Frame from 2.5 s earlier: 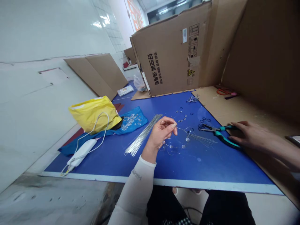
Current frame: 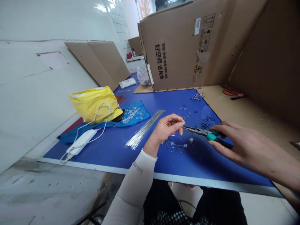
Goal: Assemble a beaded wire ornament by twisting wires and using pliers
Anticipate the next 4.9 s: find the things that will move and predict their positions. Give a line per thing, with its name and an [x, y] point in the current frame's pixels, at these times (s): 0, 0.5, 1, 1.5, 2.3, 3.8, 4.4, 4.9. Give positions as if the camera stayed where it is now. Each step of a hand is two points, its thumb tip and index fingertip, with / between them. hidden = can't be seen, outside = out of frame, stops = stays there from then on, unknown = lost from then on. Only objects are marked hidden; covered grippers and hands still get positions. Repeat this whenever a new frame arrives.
green-handled needle-nose pliers: [212, 136] [212, 136] [211, 137] [211, 138] [211, 137] [209, 138] [232, 124] [239, 126]
left hand: [187, 124]/[183, 124] [187, 125]/[183, 124] [186, 125]/[183, 124] [186, 125]/[182, 123] [186, 124]/[182, 124] [185, 123]/[181, 123] [183, 118]/[179, 120] [183, 119]/[180, 120]
right hand: [210, 142]/[209, 132] [209, 142]/[208, 133] [208, 143]/[207, 135] [208, 143]/[207, 135] [207, 143]/[206, 136] [206, 144]/[207, 136] [228, 127]/[232, 124] [226, 123]/[225, 121]

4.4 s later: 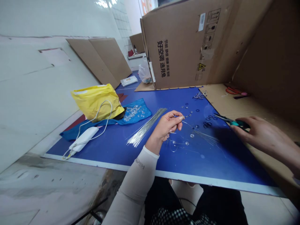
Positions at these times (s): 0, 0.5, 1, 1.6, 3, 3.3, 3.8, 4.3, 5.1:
green-handled needle-nose pliers: [236, 123] [243, 125] stops
beaded wire ornament: [181, 134] [181, 134] [182, 134] [184, 126] [185, 125] [184, 125] [184, 127] [184, 126] [186, 125]
left hand: [186, 116]/[181, 118] [186, 117]/[182, 118] [187, 116]/[182, 117] [181, 113]/[181, 116] [183, 117]/[184, 115] [180, 111]/[182, 115] [178, 110]/[181, 116] [179, 110]/[182, 116] [181, 111]/[183, 115]
right hand: [231, 126]/[235, 123] [229, 121]/[228, 120] [184, 122]/[185, 125] [189, 116]/[192, 119] [188, 116]/[192, 119] [188, 117]/[190, 120] [190, 120]/[188, 122] [189, 119]/[189, 121] [191, 115]/[193, 118]

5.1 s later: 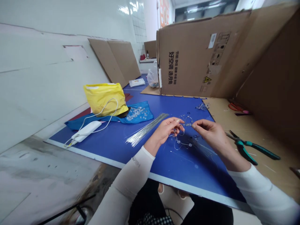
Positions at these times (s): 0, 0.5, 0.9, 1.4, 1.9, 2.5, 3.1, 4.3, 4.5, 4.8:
beaded wire ornament: [185, 133] [195, 119] [199, 116] [206, 117] [209, 118] [209, 118] [209, 115] [204, 121] [204, 121] [201, 123]
left hand: [182, 119]/[184, 123] [199, 102]/[198, 109] [201, 100]/[198, 109] [205, 102]/[204, 108] [206, 108]/[208, 105] [203, 104]/[209, 102] [204, 106]/[206, 104] [205, 109]/[205, 110] [205, 109]/[205, 110] [210, 112]/[208, 109]
right hand: [191, 124]/[192, 127] [211, 110]/[210, 113] [214, 108]/[214, 112] [219, 106]/[219, 110] [222, 105]/[222, 107] [224, 104]/[223, 107] [226, 104]/[225, 106] [214, 110]/[214, 113] [214, 110]/[213, 113] [211, 112]/[211, 115]

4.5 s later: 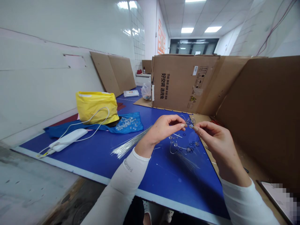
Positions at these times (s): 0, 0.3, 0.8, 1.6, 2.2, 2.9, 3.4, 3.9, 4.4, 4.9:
beaded wire ornament: [185, 136] [182, 138] [182, 141] [179, 143] [179, 140] [180, 143] [180, 144] [179, 142] stops
left hand: [185, 126]/[186, 126] [189, 129]/[188, 126] [192, 128]/[189, 128] [192, 124]/[186, 128] [186, 118]/[181, 125] [190, 123]/[186, 128] [195, 124]/[185, 130] [191, 122]/[185, 128] stops
right hand: [192, 127]/[192, 130] [190, 129]/[191, 132] [188, 131]/[188, 134] [189, 131]/[187, 136] [197, 129]/[191, 134] [193, 130]/[195, 135] [192, 130]/[194, 134] [195, 126]/[196, 137] [196, 127]/[196, 136] [197, 129]/[199, 138]

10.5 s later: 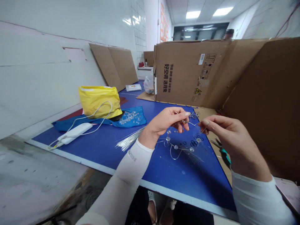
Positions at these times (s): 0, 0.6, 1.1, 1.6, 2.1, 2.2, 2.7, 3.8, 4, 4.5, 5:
green-handled needle-nose pliers: [224, 152] [224, 152] [224, 152] [224, 152] [224, 152] [224, 152] [224, 152] [224, 152] [224, 152] [227, 152] [251, 159]
beaded wire ornament: [183, 136] [184, 137] [184, 137] [184, 137] [185, 137] [185, 137] [183, 137] [190, 145] [188, 146] [184, 143] [184, 144]
left hand: [196, 114]/[186, 122] [195, 115]/[187, 122] [195, 113]/[187, 122] [193, 115]/[193, 125] [192, 115]/[195, 126] [192, 115]/[196, 125] [190, 113]/[195, 125] [202, 122]/[203, 130] [200, 121]/[202, 131] [194, 116]/[198, 127] [196, 118]/[198, 129]
right hand: [200, 120]/[201, 129] [200, 120]/[201, 128] [200, 120]/[201, 128] [199, 119]/[200, 128] [198, 120]/[199, 128] [198, 119]/[199, 128] [208, 117]/[202, 123] [210, 125]/[211, 136] [211, 125]/[210, 137] [229, 154]/[231, 150] [204, 137]/[202, 132]

